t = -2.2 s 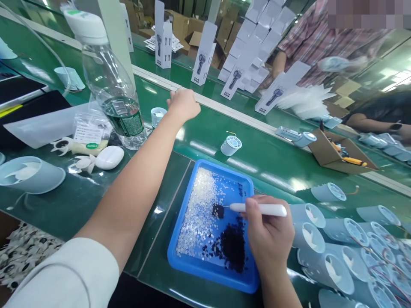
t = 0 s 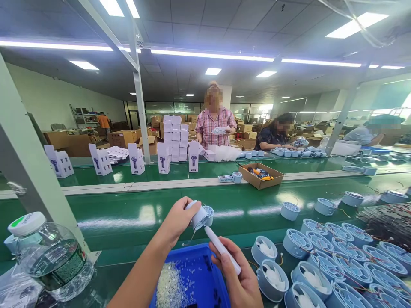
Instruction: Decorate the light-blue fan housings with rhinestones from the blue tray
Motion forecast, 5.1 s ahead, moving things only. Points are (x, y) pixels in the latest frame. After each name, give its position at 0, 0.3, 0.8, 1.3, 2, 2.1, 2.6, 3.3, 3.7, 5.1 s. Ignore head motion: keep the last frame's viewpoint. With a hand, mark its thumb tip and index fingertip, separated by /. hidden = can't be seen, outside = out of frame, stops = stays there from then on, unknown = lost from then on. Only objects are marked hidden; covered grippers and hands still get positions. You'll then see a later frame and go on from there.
white rhinestone picker pen: (222, 249) (222, 249) (220, 258) (226, 265) (216, 299) (214, 307) outside outside outside (225, 276)
light-blue fan housing: (202, 216) (205, 216) (207, 227) (212, 228) (167, 209) (163, 218) (167, 219) (212, 207) stops
left hand: (202, 201)/(195, 211) (207, 204)/(198, 213) (200, 203)/(198, 219) (203, 204)/(202, 224) (175, 216)/(166, 201) (169, 222)/(165, 208) (170, 213)/(169, 202) (168, 208)/(169, 203) (168, 208)/(168, 204) (133, 220)/(114, 216)
right hand: (225, 249)/(218, 239) (222, 252)/(215, 243) (224, 257)/(210, 258) (229, 256)/(214, 252) (208, 286)/(215, 300) (203, 296)/outside (202, 297)/outside (199, 303)/outside (200, 302)/outside (223, 264)/(224, 272)

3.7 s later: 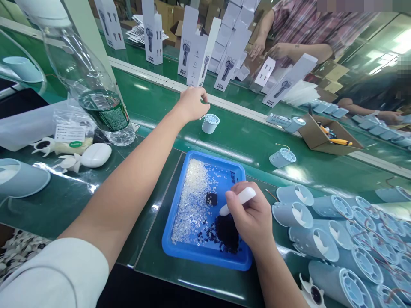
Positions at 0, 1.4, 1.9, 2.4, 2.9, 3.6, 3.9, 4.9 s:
white rhinestone picker pen: (237, 201) (266, 187) (272, 178) (289, 177) (293, 177) (292, 176) (291, 177) (282, 170)
light-blue fan housing: hidden hidden (161, 98) (254, 115) (265, 132) (266, 133) (269, 134) (309, 131)
left hand: (207, 108)/(208, 104) (163, 107)/(142, 94) (166, 94)/(155, 90) (257, 99)/(251, 109) (276, 116)/(262, 125) (279, 118)/(265, 128) (282, 119)/(265, 127) (316, 134)/(286, 128)
right hand: (228, 192)/(235, 204) (272, 179)/(264, 184) (289, 172)/(274, 174) (300, 178)/(291, 175) (298, 177)/(293, 174) (298, 176)/(292, 174) (293, 176)/(289, 172) (279, 172)/(251, 165)

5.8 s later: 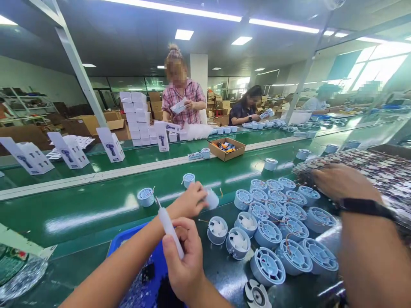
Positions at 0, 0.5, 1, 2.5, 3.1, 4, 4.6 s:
white rhinestone picker pen: (170, 230) (160, 251) (157, 263) (153, 281) (159, 264) (176, 222) (176, 221)
light-blue fan housing: (211, 198) (104, 187) (91, 193) (85, 211) (80, 215) (128, 210) (127, 212)
left hand: (208, 203)/(206, 203) (109, 175)/(105, 179) (99, 172)/(100, 174) (109, 179)/(108, 185) (112, 179)/(108, 185) (158, 187)/(151, 192) (163, 189)/(154, 194)
right hand: (168, 236)/(169, 228) (154, 245)/(161, 254) (152, 260)/(156, 268) (145, 279)/(151, 289) (151, 263)/(158, 273) (174, 223)/(176, 217) (173, 221)/(175, 215)

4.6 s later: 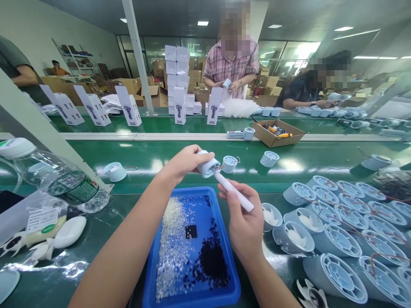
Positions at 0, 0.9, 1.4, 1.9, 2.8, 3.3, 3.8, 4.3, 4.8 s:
white rhinestone picker pen: (233, 191) (219, 198) (211, 201) (205, 215) (204, 220) (206, 216) (207, 213) (228, 190) (228, 194)
light-blue fan housing: (208, 164) (200, 157) (170, 166) (208, 179) stops
light-blue fan housing: (115, 171) (115, 171) (115, 171) (115, 171) (150, 150) (144, 145) (164, 164) (188, 167) (169, 165)
left hand: (217, 154)/(205, 157) (230, 159)/(215, 164) (188, 171)/(186, 159) (156, 161)/(146, 153) (162, 143)/(145, 132) (161, 121)/(165, 125) (192, 143)/(189, 150) (210, 154)/(200, 158) (215, 148)/(203, 158)

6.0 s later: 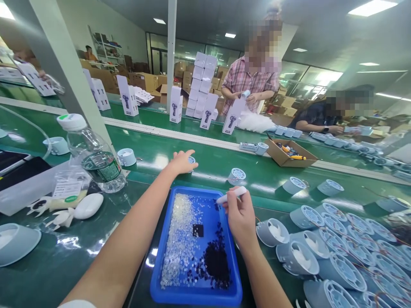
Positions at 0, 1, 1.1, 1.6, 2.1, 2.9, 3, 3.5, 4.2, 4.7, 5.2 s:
white rhinestone picker pen: (231, 195) (225, 200) (224, 198) (224, 197) (229, 192) (210, 215) (212, 216) (227, 202) (212, 226) (201, 234) (222, 212)
light-blue fan housing: (191, 162) (250, 176) stops
light-blue fan housing: (127, 157) (153, 155) (158, 151) (155, 156) (166, 154) (176, 158) (183, 160) (196, 165) (179, 165) stops
left hand: (195, 164)/(192, 153) (164, 149)/(157, 144) (171, 144)/(165, 139) (183, 140)/(178, 134) (186, 139)/(181, 134) (197, 133)/(196, 135) (201, 136)/(200, 139) (208, 142)/(207, 146) (204, 139)/(203, 144) stops
right hand: (229, 191)/(228, 194) (221, 196)/(224, 198) (220, 196)/(222, 197) (219, 196)/(221, 198) (226, 190)/(226, 191) (208, 215)/(208, 218) (210, 213)/(210, 216) (223, 200)/(223, 203) (208, 225)/(207, 223) (197, 236)/(196, 235) (219, 205)/(220, 210)

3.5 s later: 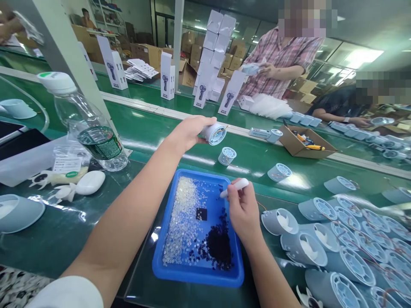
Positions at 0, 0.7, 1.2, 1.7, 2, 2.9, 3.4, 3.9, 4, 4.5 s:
white rhinestone picker pen: (234, 187) (217, 211) (205, 217) (228, 198) (215, 202) (262, 184) (248, 181) (255, 183) (258, 183) (224, 217)
light-blue fan housing: (214, 133) (204, 133) (199, 133) (200, 132) (200, 134) (246, 149) (293, 145) (290, 146) (284, 147) (190, 145)
left hand: (218, 119)/(217, 124) (214, 116)/(213, 122) (212, 116)/(212, 121) (212, 114)/(212, 120) (214, 114)/(212, 122) (247, 140)/(234, 144) (266, 130)/(243, 150) (276, 143)/(253, 150) (278, 152)/(252, 147) (198, 151)/(194, 141)
right hand: (230, 185)/(229, 188) (212, 210)/(211, 208) (200, 219)/(199, 219) (226, 190)/(226, 196) (208, 203)/(211, 205) (256, 185)/(261, 181) (249, 189)/(236, 194) (261, 185)/(240, 181) (258, 185)/(240, 181) (216, 208)/(221, 216)

